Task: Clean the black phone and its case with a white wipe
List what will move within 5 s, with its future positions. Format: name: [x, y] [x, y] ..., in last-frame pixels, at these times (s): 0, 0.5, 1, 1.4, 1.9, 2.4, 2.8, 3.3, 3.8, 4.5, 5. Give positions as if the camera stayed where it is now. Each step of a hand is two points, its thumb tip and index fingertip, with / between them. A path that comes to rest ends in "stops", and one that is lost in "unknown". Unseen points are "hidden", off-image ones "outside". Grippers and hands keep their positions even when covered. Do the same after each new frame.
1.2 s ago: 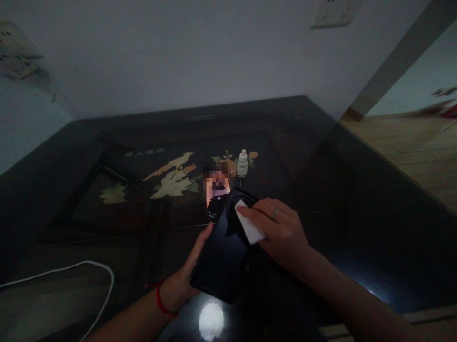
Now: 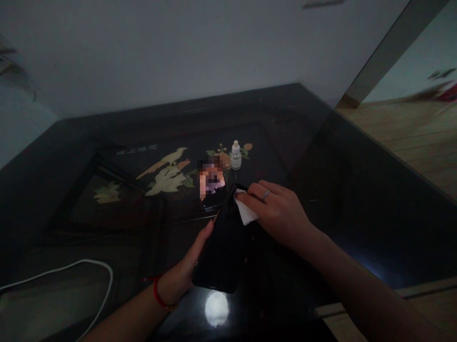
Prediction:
white wipe: [245, 209] [258, 198] [243, 219] [252, 215] [257, 220] [244, 225] [247, 217] [251, 218] [243, 218] [238, 232] [244, 221]
right hand: [248, 201]/[239, 199] [251, 203]/[240, 203] [250, 218]/[226, 218] [258, 208]/[237, 202] [261, 216]/[243, 220] [244, 219]/[227, 220] [250, 204]/[234, 202] [246, 212]/[234, 210] [241, 205]/[229, 201] [241, 213]/[227, 208] [244, 207]/[233, 203]

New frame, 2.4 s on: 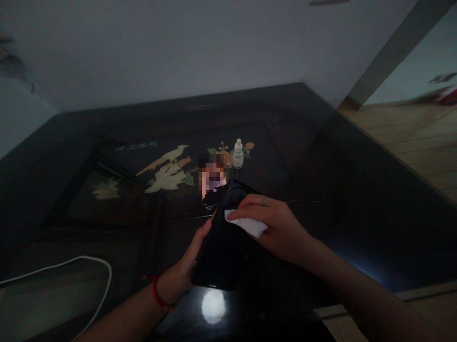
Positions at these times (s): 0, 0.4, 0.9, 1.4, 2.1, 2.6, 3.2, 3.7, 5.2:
black phone with round camera module: [223, 237] [223, 241] [220, 236] [221, 241] [221, 239] [221, 237] [228, 237] [240, 246] hidden
white wipe: [247, 224] [251, 217] [254, 218] [246, 218] [241, 232] [247, 220] [256, 199] [242, 212] [242, 238]
left hand: [214, 220]/[233, 232] [213, 220]/[237, 228] [207, 217]/[234, 225] [209, 219]/[233, 225] [207, 218]/[232, 221] [205, 219]/[233, 225] [208, 219]/[221, 202] [225, 243]/[215, 202] unknown
right hand: [247, 219]/[230, 219] [253, 204]/[237, 201] [250, 212]/[236, 209] [245, 204]/[232, 200] [244, 212]/[230, 207] [247, 206]/[236, 202] [252, 197]/[236, 190] [238, 209]/[222, 200] [237, 227]/[223, 225]

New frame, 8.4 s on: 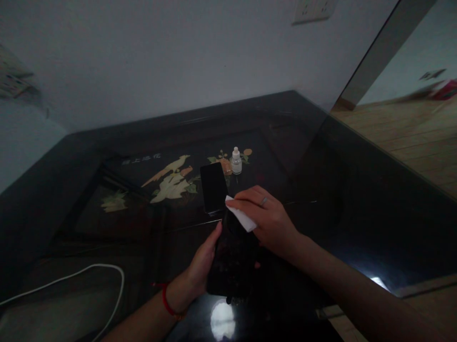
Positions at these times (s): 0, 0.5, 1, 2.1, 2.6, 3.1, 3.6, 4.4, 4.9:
black phone with round camera module: [233, 249] [232, 245] [231, 245] [228, 239] [219, 231] [228, 239] stops
white wipe: [242, 217] [247, 207] [231, 248] [259, 206] [248, 221] [240, 221] [221, 261] [213, 291] [220, 259]
left hand: [224, 222]/[252, 229] [224, 220]/[242, 221] [219, 222]/[233, 220] [211, 216]/[245, 223] [201, 210]/[232, 214] [211, 213]/[238, 215] [211, 218]/[231, 220] [215, 218]/[234, 226] [211, 216]/[233, 216]
right hand: [241, 209]/[226, 205] [242, 203]/[229, 203] [225, 230]/[218, 229] [254, 202]/[240, 197] [244, 212]/[232, 209] [242, 214]/[225, 202] [217, 247]/[213, 247] [213, 257]/[212, 257] [215, 258]/[210, 256]

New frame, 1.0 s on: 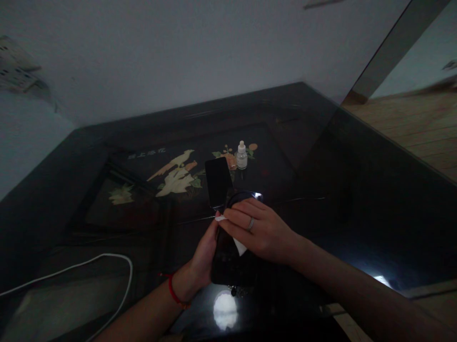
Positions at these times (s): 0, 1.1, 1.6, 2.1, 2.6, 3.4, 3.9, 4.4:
black phone with round camera module: [236, 239] [233, 233] [224, 225] [232, 233] [234, 230] [237, 231] [234, 231] [231, 231]
white wipe: [237, 242] [266, 201] [254, 216] [247, 215] [226, 254] [218, 284] [225, 252] [222, 286]
left hand: [224, 216]/[238, 215] [216, 209]/[251, 218] [206, 203]/[237, 208] [216, 207]/[243, 210] [216, 212]/[236, 214] [219, 212]/[239, 220] [215, 210]/[239, 210] [213, 205]/[244, 204]
right hand: [231, 224]/[224, 223] [261, 197]/[246, 191] [250, 207]/[237, 203] [248, 209]/[231, 196] [223, 241]/[218, 241] [219, 250]/[217, 250] [221, 252]/[215, 249] [219, 265]/[221, 264]

